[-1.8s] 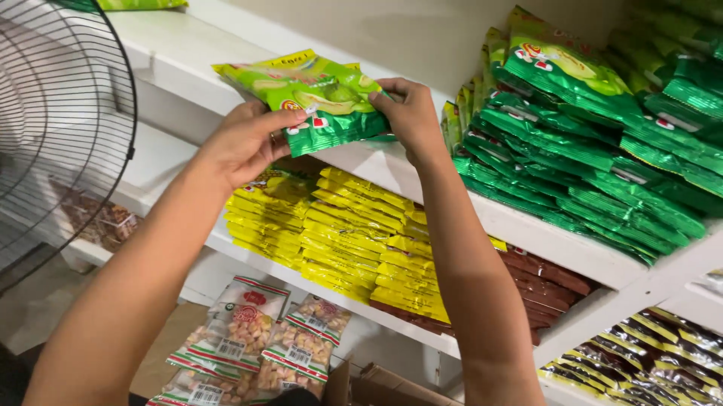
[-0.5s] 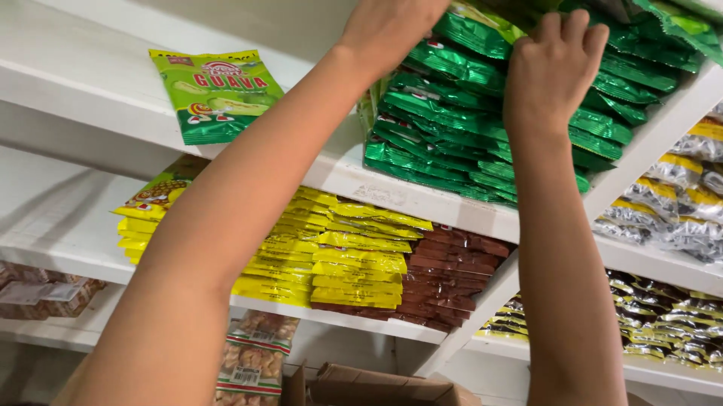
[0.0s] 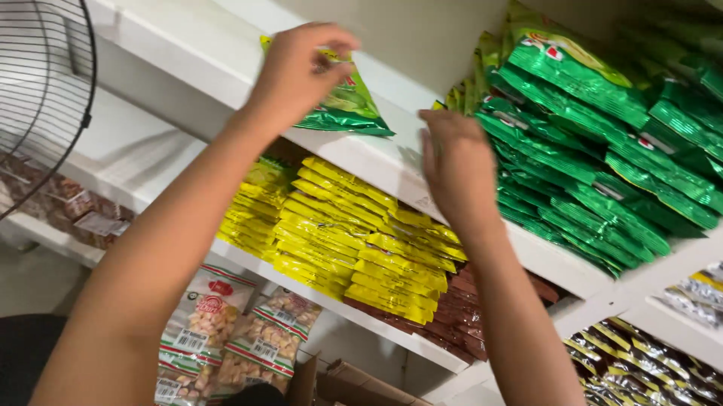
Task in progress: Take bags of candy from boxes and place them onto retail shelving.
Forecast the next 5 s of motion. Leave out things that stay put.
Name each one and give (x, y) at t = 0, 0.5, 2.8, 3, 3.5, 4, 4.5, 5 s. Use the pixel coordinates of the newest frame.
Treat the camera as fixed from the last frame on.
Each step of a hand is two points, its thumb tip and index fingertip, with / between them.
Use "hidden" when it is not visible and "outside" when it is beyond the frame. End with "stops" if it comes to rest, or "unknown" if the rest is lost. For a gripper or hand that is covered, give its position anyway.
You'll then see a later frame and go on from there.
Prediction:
green guava candy bag: (342, 99) (307, 75) hidden hidden hidden hidden hidden hidden
left hand: (353, 70)/(358, 46) (280, 95)/(281, 84) (556, 125)/(542, 111) (514, 221)/(506, 209) outside outside outside outside
right hand: (431, 132)/(428, 112) (364, 111)/(375, 86) (661, 141)/(676, 146) (545, 345)/(554, 327) outside outside outside outside

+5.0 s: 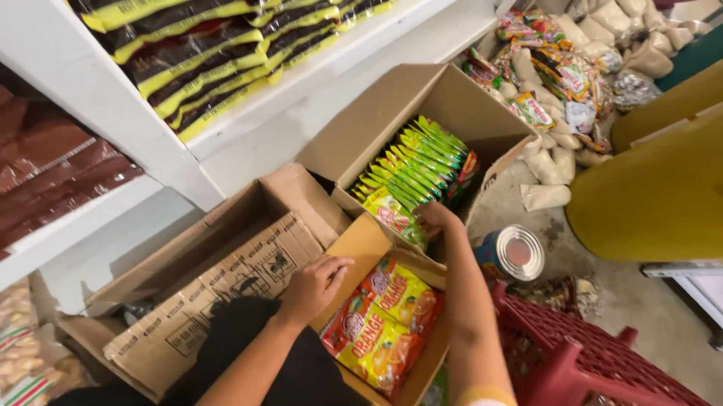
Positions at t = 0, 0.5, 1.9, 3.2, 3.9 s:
green guava candy bag: (393, 217) (392, 218) outside hidden hidden
open cardboard box of green candy bags: (424, 164) (436, 177) stops
left hand: (345, 270)/(349, 263) (346, 266)/(350, 260) outside unknown
right hand: (410, 221)/(419, 220) (407, 238)/(414, 247) outside/(156, 365) unknown

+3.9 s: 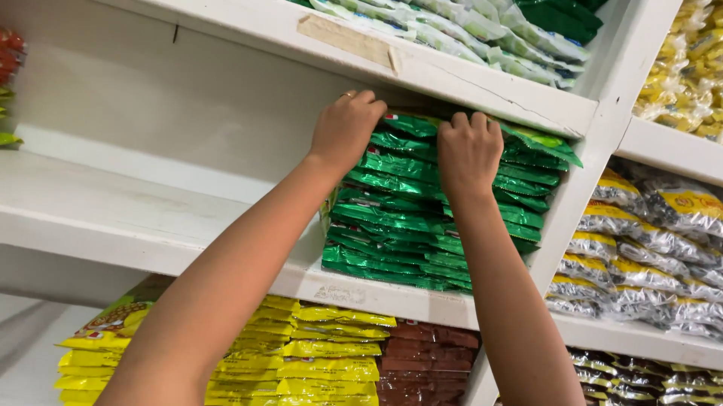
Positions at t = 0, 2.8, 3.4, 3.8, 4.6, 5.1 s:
green guava candy bag: hidden outside outside outside (331, 355) (382, 192)
left hand: (368, 117)/(374, 118) outside outside outside/(383, 387) (273, 402)/(289, 334) (358, 195)/(360, 151)
right hand: (451, 135)/(451, 140) outside outside outside/(450, 404) outside (443, 284)/(429, 225)

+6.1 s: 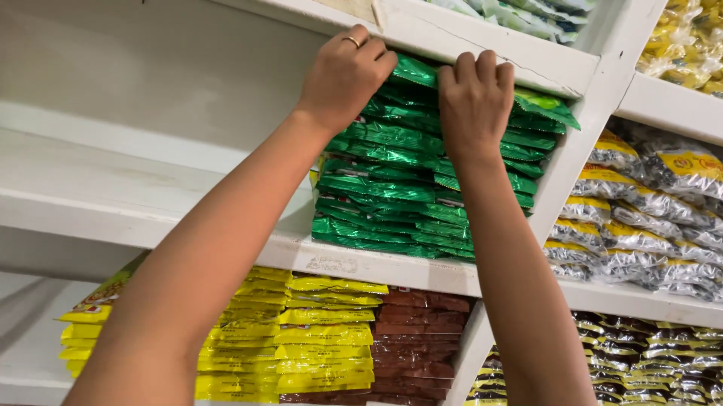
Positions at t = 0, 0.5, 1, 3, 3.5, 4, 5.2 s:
green guava candy bag: hidden hidden hidden hidden hidden outside (182, 156)
left hand: (375, 66)/(382, 65) (366, 71)/(379, 63) (417, 228)/(426, 201) unknown
right hand: (455, 82)/(456, 82) (461, 91)/(456, 87) (503, 339)/(493, 311) unknown

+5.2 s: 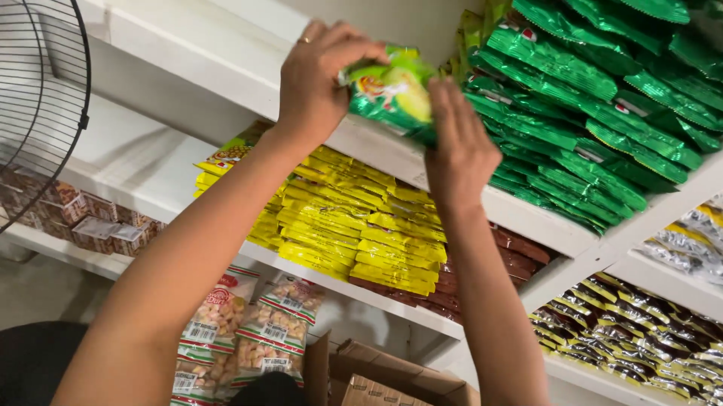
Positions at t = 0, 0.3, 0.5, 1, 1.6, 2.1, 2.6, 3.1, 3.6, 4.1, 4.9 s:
green guava candy bag: (390, 92) (381, 115) (377, 100) (385, 94) hidden hidden hidden hidden hidden hidden hidden
green guava candy bag: hidden hidden hidden hidden hidden hidden hidden outside outside (571, 384) (568, 355)
left hand: (354, 77)/(381, 58) (342, 148)/(369, 121) (340, 153)/(364, 137) (362, 117)/(364, 113) unknown
right hand: (463, 130)/(439, 79) (417, 154)/(407, 122) (400, 164)/(397, 125) (414, 148)/(405, 130) (431, 194)/(427, 158) outside outside outside outside outside outside

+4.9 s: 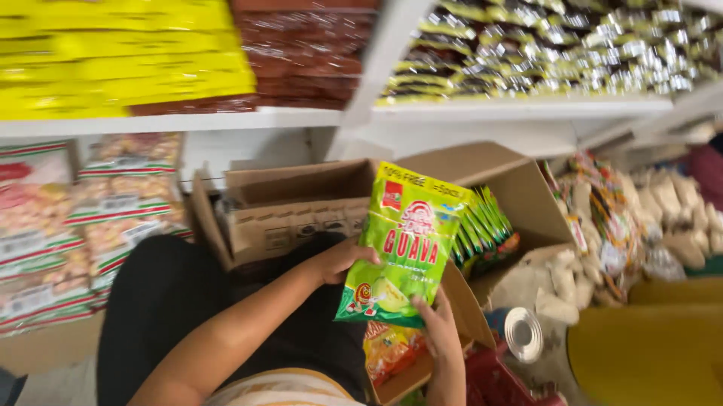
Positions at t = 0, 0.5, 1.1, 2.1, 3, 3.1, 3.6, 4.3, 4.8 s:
green guava candy bag: (403, 246) (87, 230) outside outside hidden hidden hidden hidden hidden
green guava candy bag: hidden hidden hidden hidden hidden hidden (443, 226) (408, 257) (425, 252)
left hand: (378, 259)/(392, 249) (199, 294)/(163, 241) unknown
right hand: (419, 291)/(437, 269) (286, 248)/(295, 205) outside outside (259, 152)/(239, 134) (341, 201)/(334, 187) (476, 280)/(475, 270) (431, 274)/(431, 275) (441, 265)/(447, 267)

